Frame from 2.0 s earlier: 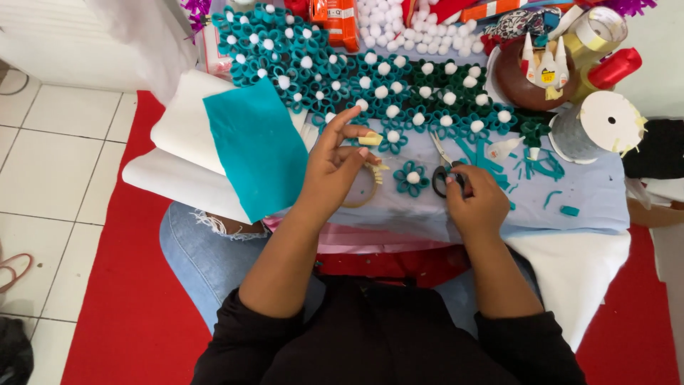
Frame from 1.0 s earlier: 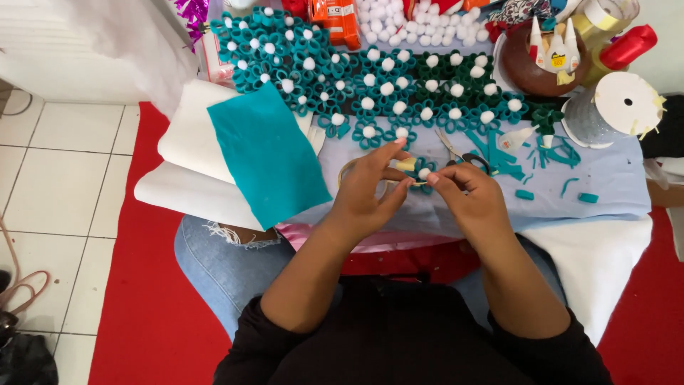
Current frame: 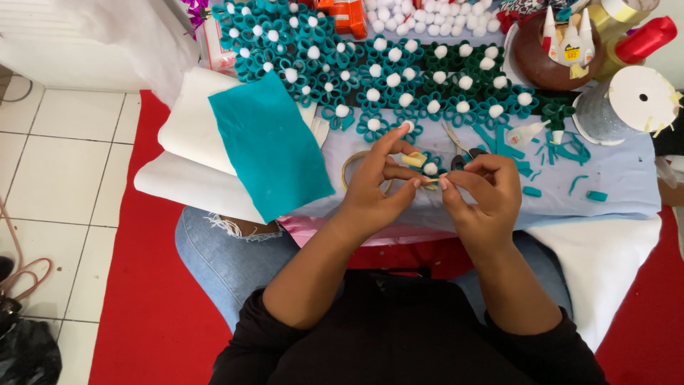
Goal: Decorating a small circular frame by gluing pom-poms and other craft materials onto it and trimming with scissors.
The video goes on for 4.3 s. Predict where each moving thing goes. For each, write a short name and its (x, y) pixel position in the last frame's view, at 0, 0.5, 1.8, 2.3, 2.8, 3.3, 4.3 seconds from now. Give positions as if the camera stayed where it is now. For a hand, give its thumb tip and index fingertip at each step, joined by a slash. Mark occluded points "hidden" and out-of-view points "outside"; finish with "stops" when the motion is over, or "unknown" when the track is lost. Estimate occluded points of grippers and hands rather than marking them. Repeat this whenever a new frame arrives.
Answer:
black-handled scissors: (463, 151) (463, 151) (466, 155) (486, 159) (492, 167) (435, 200) (432, 197)
narrow pale yellow tape strip: (430, 182) (432, 188) (419, 181) (409, 166) (405, 161) (406, 158) (405, 164)
small wide yellow tape piece: (413, 160) (416, 162) (404, 158) (388, 143) (385, 140) (389, 140) (392, 144)
left hand: (417, 181)/(405, 124) (414, 185)/(408, 123) (410, 178)/(408, 125) (401, 172)/(389, 119) (394, 163)/(382, 114) (396, 158)/(385, 112) (395, 162)/(393, 117)
right hand: (443, 174)/(444, 178) (442, 180)/(445, 183) (469, 173)/(478, 154) (493, 178)/(489, 151) (496, 191)/(482, 154) (430, 218)/(429, 192) (430, 216)/(430, 191)

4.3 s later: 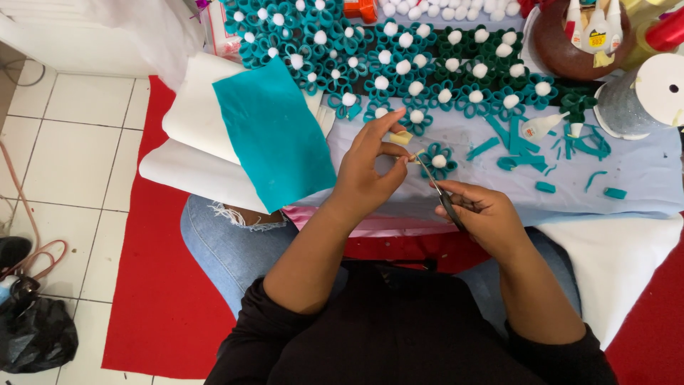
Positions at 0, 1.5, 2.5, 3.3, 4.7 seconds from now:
black-handled scissors: (441, 194) (410, 213) (417, 208) (415, 209) (447, 199)
small wide yellow tape piece: (401, 137) (373, 115) (374, 116) (376, 115) (397, 118)
left hand: (403, 156)/(402, 109) (401, 154)/(391, 110) (397, 159)/(392, 112) (397, 156)/(395, 112) (397, 159)/(381, 108)
right hand: (438, 212)/(439, 186) (413, 227)/(413, 207) (416, 213)/(411, 208) (436, 209)/(402, 207) (442, 217)/(442, 188)

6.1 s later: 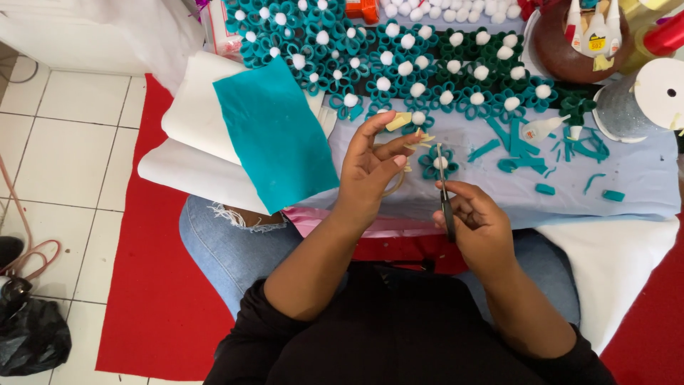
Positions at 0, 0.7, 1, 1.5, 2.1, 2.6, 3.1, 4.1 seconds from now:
black-handled scissors: (445, 195) (420, 203) (420, 203) (416, 210) (424, 200) (424, 198) (421, 200) (444, 199)
small wide yellow tape piece: (399, 121) (394, 118) (395, 117) (392, 118) (391, 122) (391, 123) (388, 122) (412, 126)
right hand: (435, 212)/(441, 185) (417, 223)/(420, 198) (416, 223)/(419, 197) (419, 226)/(416, 201) (422, 223)/(425, 194) (420, 220)/(427, 192) (415, 221)/(422, 193) (442, 210)/(437, 188)

